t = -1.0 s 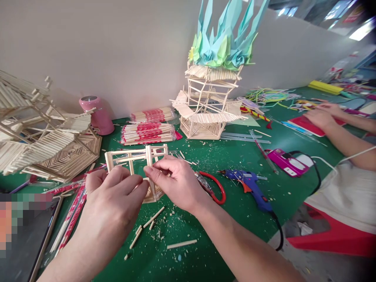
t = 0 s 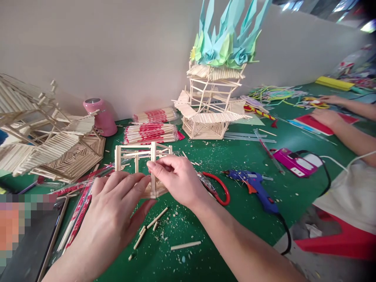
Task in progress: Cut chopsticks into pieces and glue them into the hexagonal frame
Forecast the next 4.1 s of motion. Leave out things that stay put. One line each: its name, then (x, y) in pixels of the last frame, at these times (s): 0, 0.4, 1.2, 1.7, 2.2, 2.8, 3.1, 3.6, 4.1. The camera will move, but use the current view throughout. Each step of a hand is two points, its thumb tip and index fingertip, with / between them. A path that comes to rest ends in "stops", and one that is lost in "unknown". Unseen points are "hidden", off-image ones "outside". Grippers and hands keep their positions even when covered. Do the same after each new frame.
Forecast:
small hexagonal chopstick frame: (144, 169) (144, 170) (143, 170) (143, 170) (141, 170) (142, 169) (142, 168) (134, 173) (120, 176)
left hand: (150, 197)/(151, 185) (148, 196)/(150, 188) (147, 196)/(151, 188) (148, 196)/(151, 187) (135, 201)/(130, 175) (150, 192)/(152, 184) (152, 193)/(152, 184) (127, 203)/(100, 171) (111, 204)/(92, 179)
right hand: (147, 163)/(151, 177) (148, 164)/(153, 180) (147, 164)/(152, 181) (147, 164)/(153, 180) (151, 161)/(153, 176) (149, 163)/(150, 177) (148, 163)/(151, 178) (135, 162)/(156, 182) (111, 158)/(132, 185)

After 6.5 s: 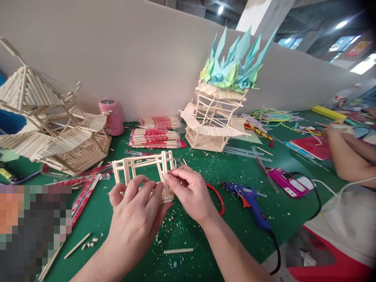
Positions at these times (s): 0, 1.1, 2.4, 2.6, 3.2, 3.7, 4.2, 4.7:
small hexagonal chopstick frame: (145, 176) (145, 177) (147, 179) (145, 183) (147, 186) stops
right hand: (166, 175)/(163, 181) (167, 177)/(162, 181) (173, 173)/(170, 181) (170, 176)/(166, 182) (173, 184)/(167, 187) (175, 187)/(169, 188) (160, 207)/(152, 197) (152, 198)/(148, 203)

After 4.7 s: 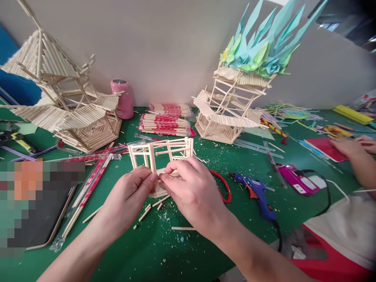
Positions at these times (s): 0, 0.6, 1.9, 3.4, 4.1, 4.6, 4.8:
small hexagonal chopstick frame: (161, 166) (161, 164) (162, 165) (159, 158) (153, 170) (159, 159) (162, 163)
left hand: (159, 173)/(155, 191) (157, 172)/(152, 191) (157, 172)/(154, 192) (153, 168)/(152, 171) (127, 184)/(129, 182) (147, 174)/(147, 172) (158, 178)/(156, 180)
right hand: (167, 177)/(162, 181) (164, 175)/(163, 183) (165, 175)/(164, 185) (191, 150)/(181, 153) (211, 170)/(196, 166) (203, 175)/(195, 161) (188, 172)/(184, 165)

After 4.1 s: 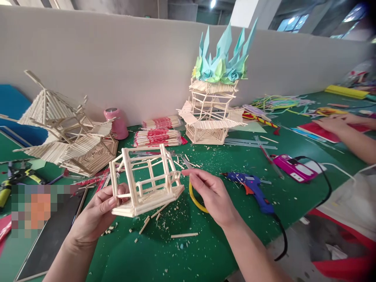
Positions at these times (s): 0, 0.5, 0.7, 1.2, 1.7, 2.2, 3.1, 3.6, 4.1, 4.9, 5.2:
small hexagonal chopstick frame: (145, 183) (150, 172) (153, 175) (152, 177) (151, 177) (151, 177) (151, 177) (152, 172) (151, 171) (152, 173) (152, 175)
left hand: (119, 198)/(123, 197) (137, 187)/(138, 185) (148, 189)/(148, 191) (148, 197)/(150, 195) (146, 197)/(146, 203) (136, 213)/(130, 221) (150, 208)/(153, 198) (163, 185)/(164, 189) (166, 186)/(164, 192) (161, 190)/(160, 186) (142, 196)/(142, 185)
right hand: (190, 174)/(180, 173) (184, 180)/(178, 168) (172, 179)/(171, 173) (171, 177)/(169, 180) (170, 188)/(167, 189) (178, 192)/(176, 186) (194, 211)/(190, 211) (177, 190)/(174, 183) (178, 188)/(176, 179) stops

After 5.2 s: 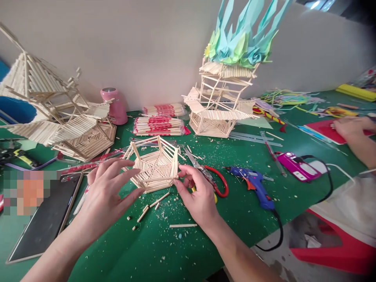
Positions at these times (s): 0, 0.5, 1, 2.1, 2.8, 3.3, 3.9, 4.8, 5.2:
left hand: (142, 185)/(142, 174) (148, 180)/(148, 184) (147, 181)/(147, 183) (140, 189)/(142, 178) (142, 185)/(143, 185) (144, 184)/(144, 186) (143, 184)/(146, 187) (142, 183)/(146, 186) (143, 184)/(145, 182)
right hand: (179, 179)/(179, 169) (175, 182)/(179, 172) (174, 180)/(168, 169) (166, 180)/(166, 185) (166, 180)/(165, 183) (168, 184)/(163, 176) (168, 179)/(164, 180) (169, 177)/(167, 181) (175, 183)/(175, 165)

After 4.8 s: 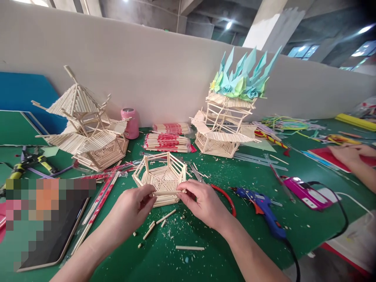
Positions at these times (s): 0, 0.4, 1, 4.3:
left hand: (154, 195)/(156, 199) (154, 196)/(155, 195) (158, 209)/(161, 199) (177, 224)/(171, 234)
right hand: (179, 191)/(176, 195) (184, 198)/(184, 180) (183, 199)/(183, 195) (216, 252)/(209, 253)

